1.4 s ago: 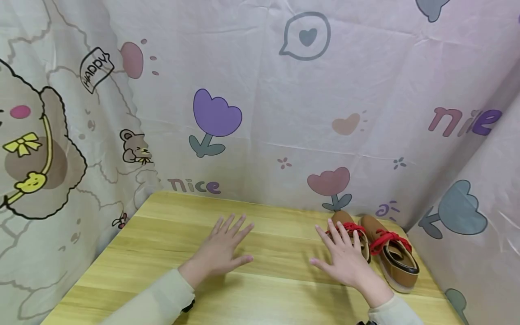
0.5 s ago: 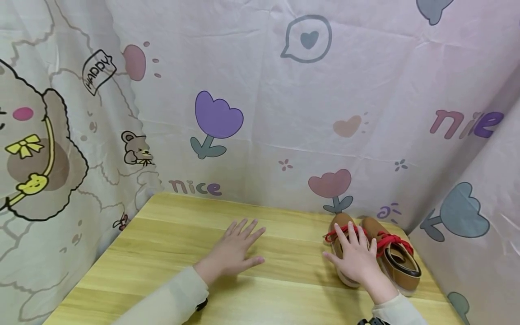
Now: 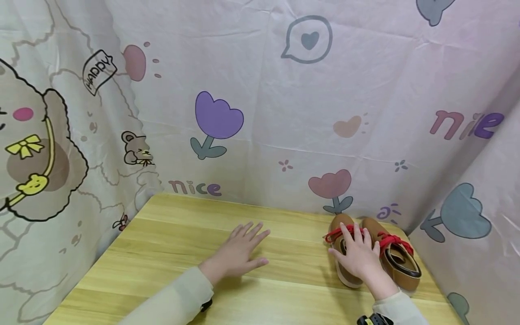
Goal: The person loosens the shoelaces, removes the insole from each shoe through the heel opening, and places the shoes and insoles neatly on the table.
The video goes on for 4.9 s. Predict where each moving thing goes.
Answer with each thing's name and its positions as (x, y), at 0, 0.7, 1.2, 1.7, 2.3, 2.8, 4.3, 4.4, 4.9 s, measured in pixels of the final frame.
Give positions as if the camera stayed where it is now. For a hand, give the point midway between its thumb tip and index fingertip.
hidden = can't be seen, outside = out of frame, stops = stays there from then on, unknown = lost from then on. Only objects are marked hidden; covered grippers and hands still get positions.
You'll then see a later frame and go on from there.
brown leather shoe: (347, 249) (347, 249) (347, 249) (347, 249) (348, 252) (348, 252) (336, 258) (336, 258) (333, 260)
red shoelace: (342, 231) (342, 231) (342, 231) (342, 231) (342, 231) (340, 234) (326, 240) (325, 240) (321, 243)
left hand: (264, 247) (273, 248) (276, 248) (281, 247) (287, 248) (293, 249) (310, 238) stops
right hand: (330, 237) (336, 234) (339, 232) (340, 233) (341, 234) (340, 238) (328, 248) (327, 249) (323, 252)

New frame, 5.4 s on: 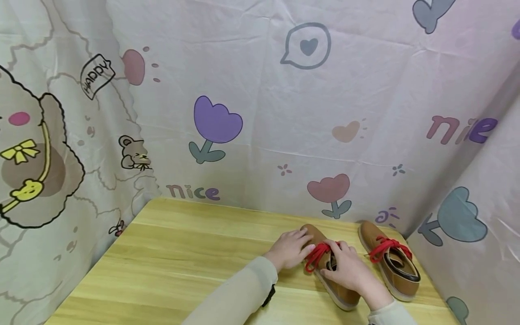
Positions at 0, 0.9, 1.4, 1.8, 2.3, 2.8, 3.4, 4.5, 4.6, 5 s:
brown leather shoe: (330, 266) (324, 268) (319, 269) (313, 270) (305, 271) (297, 272) (295, 272) stops
red shoelace: (319, 250) (314, 253) (308, 254) (303, 256) (293, 258) (286, 260) (288, 257) (289, 256) (289, 256) (285, 256)
left hand: (311, 243) (304, 248) (295, 251) (289, 254) (280, 256) (270, 259) (270, 249) (273, 245) (272, 245) (265, 247)
right hand: (318, 259) (312, 261) (306, 262) (301, 265) (292, 267) (285, 268) (287, 263) (298, 270) (298, 270) (295, 267)

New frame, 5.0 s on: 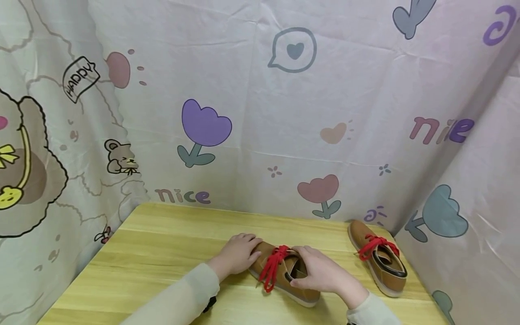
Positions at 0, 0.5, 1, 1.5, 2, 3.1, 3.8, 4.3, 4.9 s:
brown leather shoe: (282, 273) (276, 271) (272, 271) (271, 272) (266, 271) stops
red shoelace: (276, 257) (268, 257) (264, 258) (265, 258) (262, 259) (260, 261) stops
left hand: (257, 249) (246, 252) (241, 255) (239, 257) (236, 260) (232, 264) stops
right hand: (286, 268) (279, 266) (277, 265) (286, 268) (283, 267) (280, 266) (265, 249) (254, 247) (255, 256)

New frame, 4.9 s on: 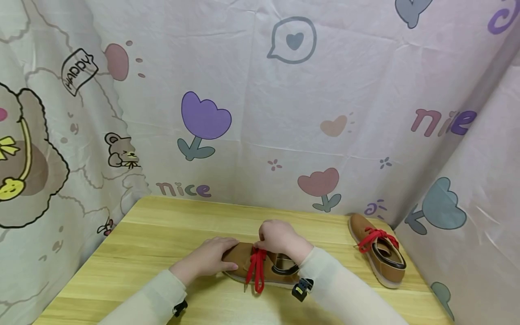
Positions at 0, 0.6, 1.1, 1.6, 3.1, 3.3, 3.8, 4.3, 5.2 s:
red shoelace: (258, 255) (260, 250) (265, 247) (268, 244) (263, 248) (263, 248) (263, 247) (266, 243) (261, 247)
right hand: (255, 249) (259, 237) (274, 224) (294, 217) (266, 236) (262, 240) (263, 242) (271, 218) (286, 218)

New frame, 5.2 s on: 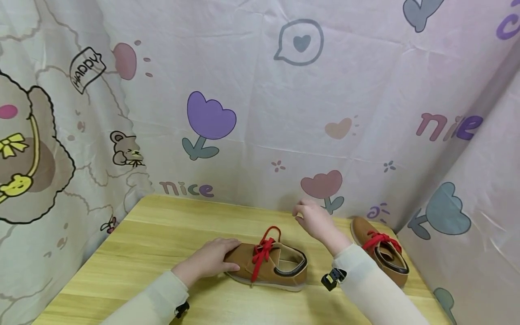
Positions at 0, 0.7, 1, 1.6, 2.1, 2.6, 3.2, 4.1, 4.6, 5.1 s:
red shoelace: (266, 247) (266, 247) (266, 247) (257, 258) (257, 258) (257, 256) (262, 247) (272, 238) (277, 237) (280, 237)
right hand: (290, 219) (271, 238) (262, 248) (252, 260) (253, 256) (256, 251) (260, 236) (285, 209) (300, 195) (316, 185)

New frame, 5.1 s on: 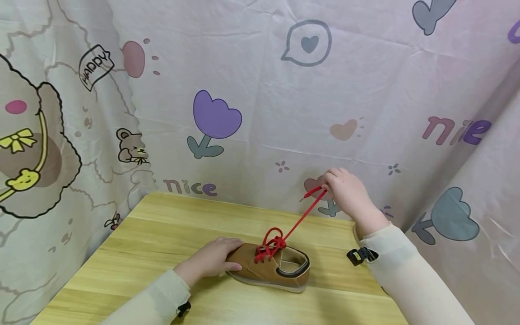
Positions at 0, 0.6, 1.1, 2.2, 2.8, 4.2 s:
red shoelace: (284, 237) (283, 241) (276, 246) (272, 246) (274, 245) (278, 235)
right hand: (321, 187) (320, 201) (292, 221) (276, 250) (279, 241) (287, 188)

